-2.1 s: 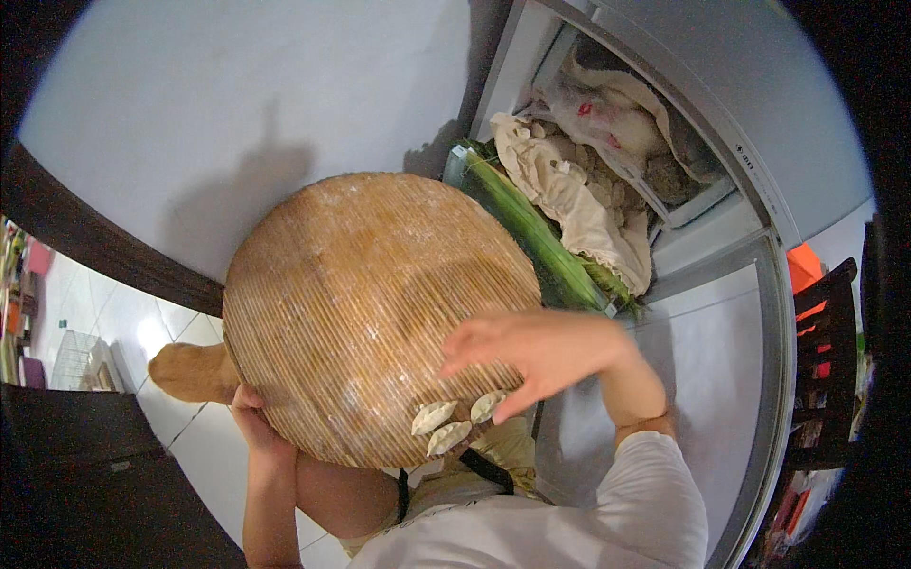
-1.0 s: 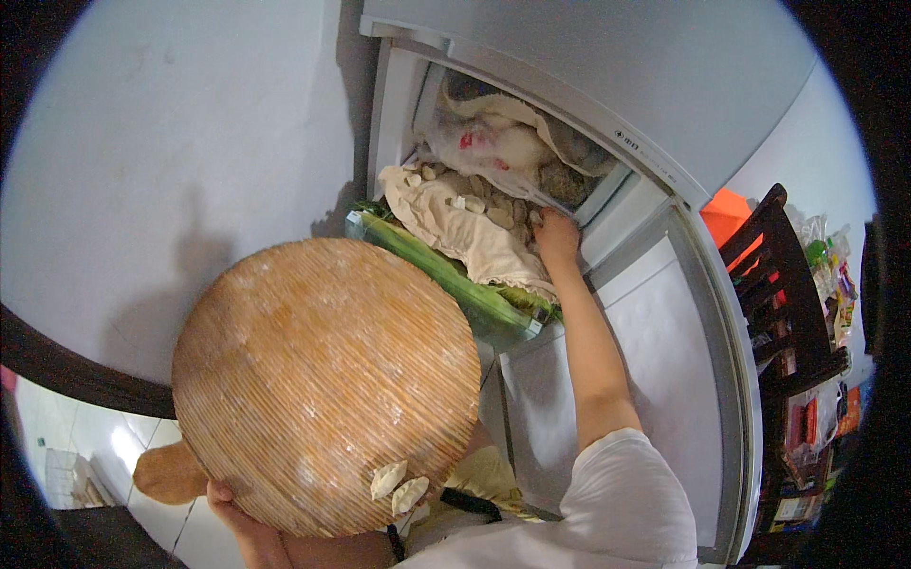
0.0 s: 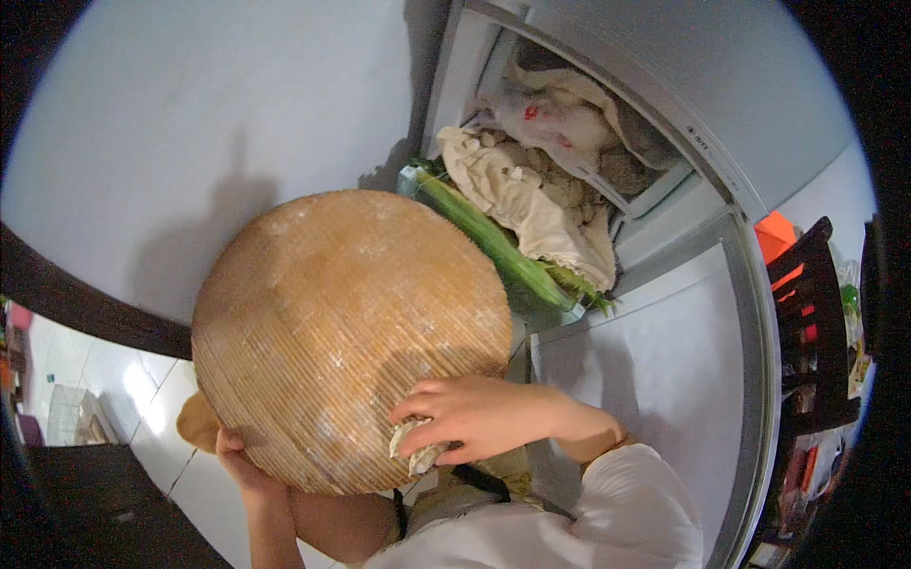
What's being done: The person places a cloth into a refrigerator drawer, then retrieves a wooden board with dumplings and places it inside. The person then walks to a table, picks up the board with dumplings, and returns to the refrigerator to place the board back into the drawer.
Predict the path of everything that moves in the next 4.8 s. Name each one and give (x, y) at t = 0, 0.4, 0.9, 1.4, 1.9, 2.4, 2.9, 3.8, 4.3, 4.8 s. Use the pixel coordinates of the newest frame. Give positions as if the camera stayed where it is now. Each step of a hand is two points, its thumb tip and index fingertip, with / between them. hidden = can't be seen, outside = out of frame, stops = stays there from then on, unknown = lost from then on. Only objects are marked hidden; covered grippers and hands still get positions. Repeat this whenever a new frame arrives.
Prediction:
pair of pleated dumplings: (413, 444) (412, 443) (568, 170) (545, 173) (518, 161) (518, 162) (522, 162) hidden hidden hidden
right hand: (446, 462)/(410, 451) (447, 455)/(421, 447) (576, 171)/(570, 161) (544, 162)/(549, 158) (517, 154)/(516, 154) (523, 168)/(518, 154) (519, 162)/(528, 150) (521, 171)/(528, 165) (529, 170)/(531, 164) (534, 181)/(537, 187)

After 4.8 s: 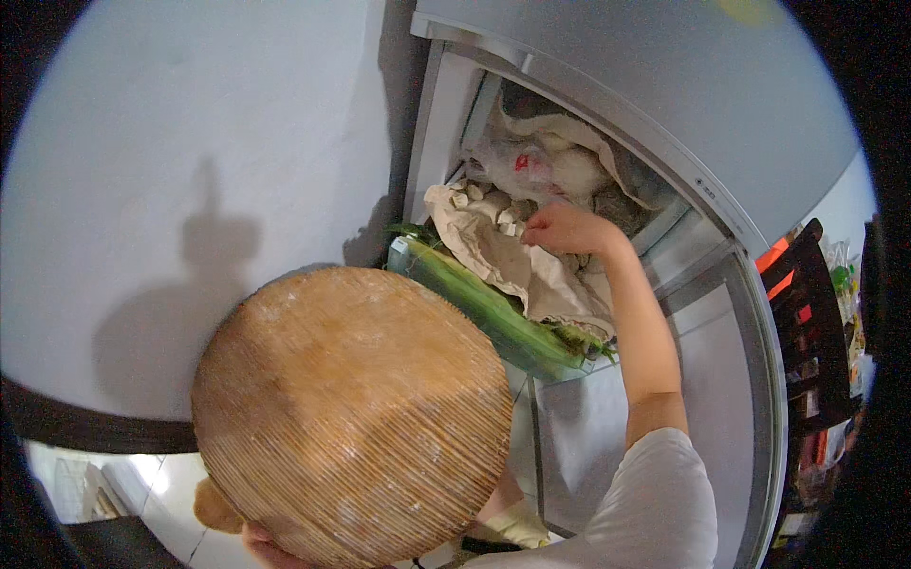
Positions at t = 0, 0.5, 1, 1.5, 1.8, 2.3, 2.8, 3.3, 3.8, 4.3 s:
round ribbed reed tray: (352, 415) (355, 415) (377, 526) outside outside (711, 491) (755, 506) hidden hidden hidden
cream cloth: (521, 266) (528, 234) (528, 234) (528, 234) (528, 234) (528, 234) (528, 234) (528, 234) hidden hidden
left hand: (256, 523)/(259, 493) (265, 522)/(270, 493) outside unknown
right hand: (528, 238)/(530, 241) (491, 303)/(497, 287) (576, 479)/(556, 465) (731, 568)/(711, 552) unknown

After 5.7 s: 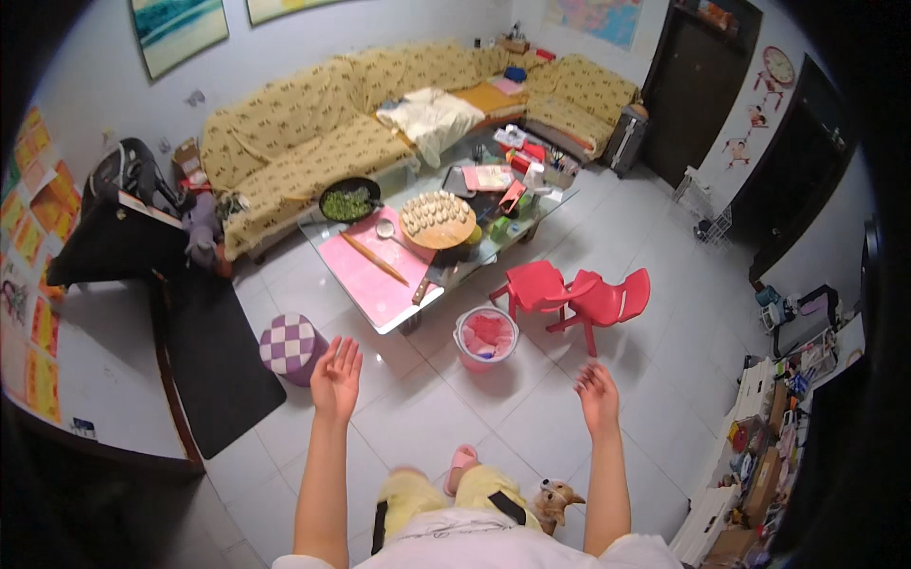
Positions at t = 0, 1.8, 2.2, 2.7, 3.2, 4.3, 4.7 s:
round wooden dumpling board: (437, 220) (439, 226) (456, 239) (530, 430) outside hidden hidden
left hand: (331, 354)/(340, 338) (393, 218)/(399, 221) (408, 213)/(420, 217) (513, 344)/(523, 365) (621, 563)/outside unknown
right hand: (597, 373)/(591, 365) (480, 250)/(477, 252) (493, 289)/(494, 290) (513, 511)/(512, 507) outside unknown

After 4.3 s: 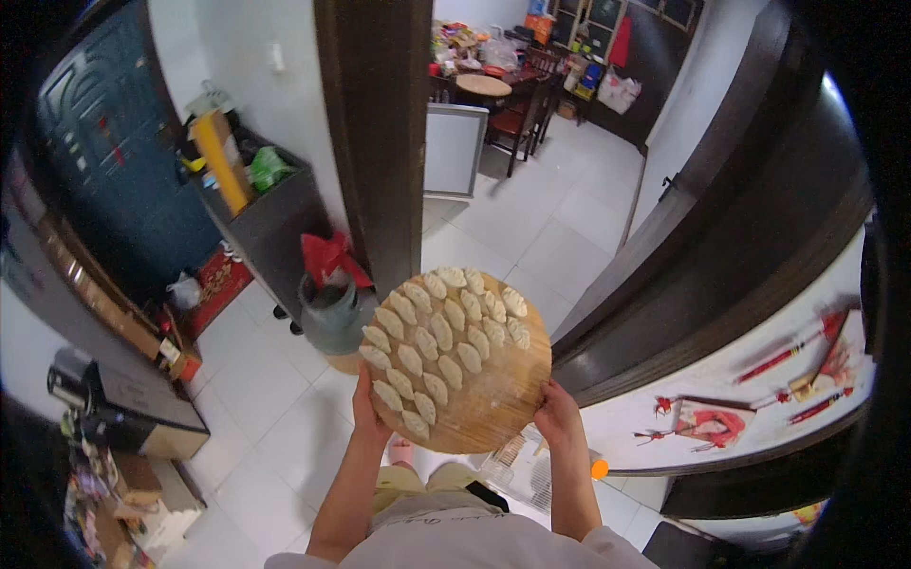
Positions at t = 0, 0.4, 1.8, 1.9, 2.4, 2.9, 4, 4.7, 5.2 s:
round wooden dumpling board: (455, 360) (484, 259) (449, 255) (443, 256) (435, 256) stops
pale pleated dumpling: (514, 302) (514, 302) (479, 198) (468, 188) (396, 169) (387, 174) hidden hidden hidden
pale pleated dumpling: (518, 333) (518, 333) (518, 333) (518, 333) (518, 333) (518, 333) (449, 151) (439, 191) hidden
pale pleated dumpling: (494, 333) (494, 333) (494, 333) (494, 333) (494, 333) (494, 333) (494, 333) (494, 333) (438, 212)
left hand: (361, 364)/(386, 348) (400, 249)/(421, 247) (405, 299)/(408, 284) (407, 301)/(407, 286) (419, 308)/(409, 295) (420, 311)/(409, 300) (414, 309)/(406, 297) stops
right hand: (543, 381)/(536, 371) (560, 290)/(562, 284) (481, 197)/(476, 198) (469, 186)/(464, 188) (402, 172)/(396, 164) (397, 172)/(391, 171) (427, 159)/(421, 150) (436, 203)/(425, 195) (441, 215)/(430, 206)

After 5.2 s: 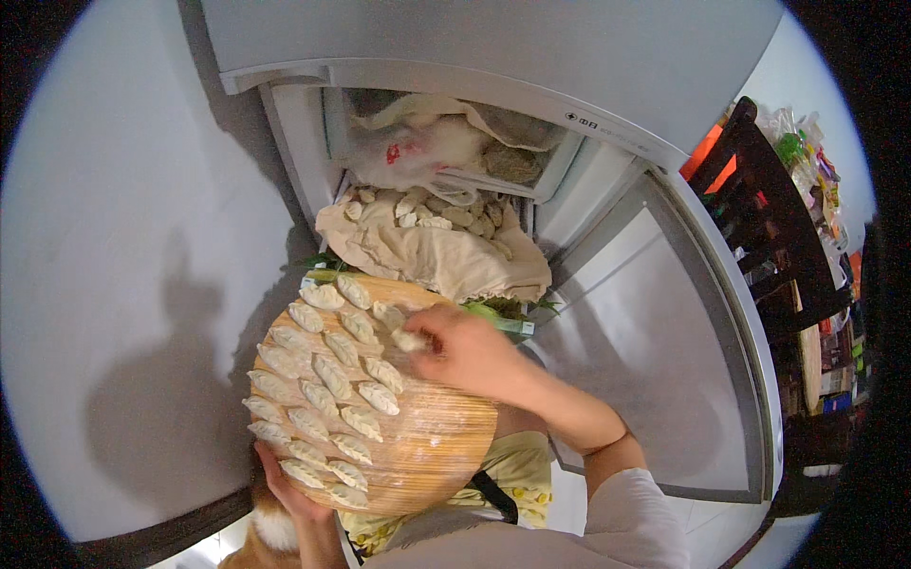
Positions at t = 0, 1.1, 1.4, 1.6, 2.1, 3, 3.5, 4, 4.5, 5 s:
round wooden dumpling board: (373, 395) (371, 400) (368, 401) stops
pale pleated dumpling: (408, 340) (460, 205) (433, 202) (420, 202) (408, 216) hidden hidden hidden hidden hidden
left hand: (259, 448)/(281, 413) (257, 457)/(274, 427) (258, 455)/(275, 424) (258, 457)/(275, 426) (259, 459)/(279, 429) (260, 456)/(282, 431) (261, 465)/(285, 440) (264, 466)/(288, 444) (264, 464)/(287, 440) (261, 461)/(284, 436)
right hand: (425, 348)/(419, 316) (470, 203)/(466, 204) (443, 201)/(440, 200) (425, 203)/(427, 202) (416, 233)/(413, 216) (401, 189)/(398, 188) (399, 192)/(400, 194) (403, 189)/(403, 189) (407, 190)/(407, 187) (388, 209)/(389, 203)

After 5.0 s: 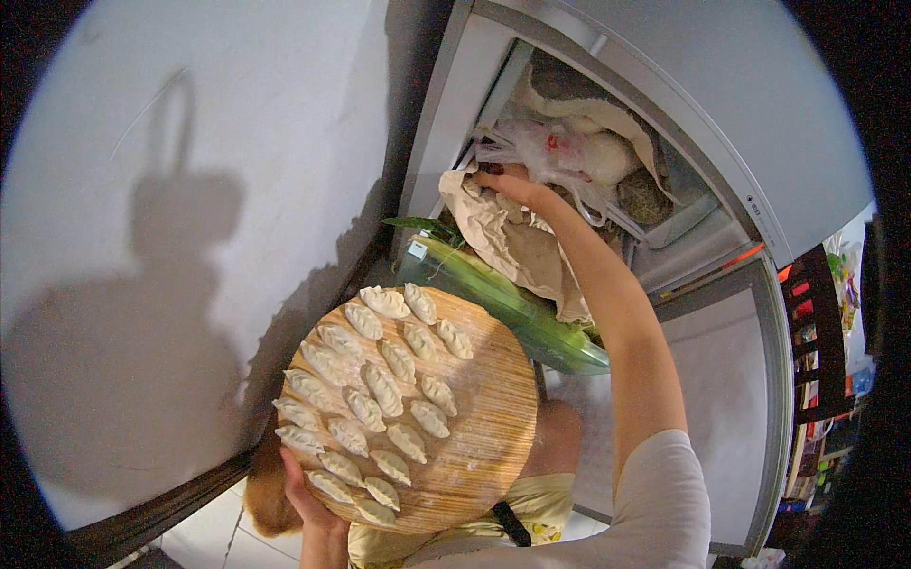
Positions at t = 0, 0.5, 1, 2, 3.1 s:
right hand: (473, 179)/(474, 170) (481, 166)/(484, 158) (482, 164)/(483, 157) (507, 194)/(503, 181) (426, 315)/(438, 289)

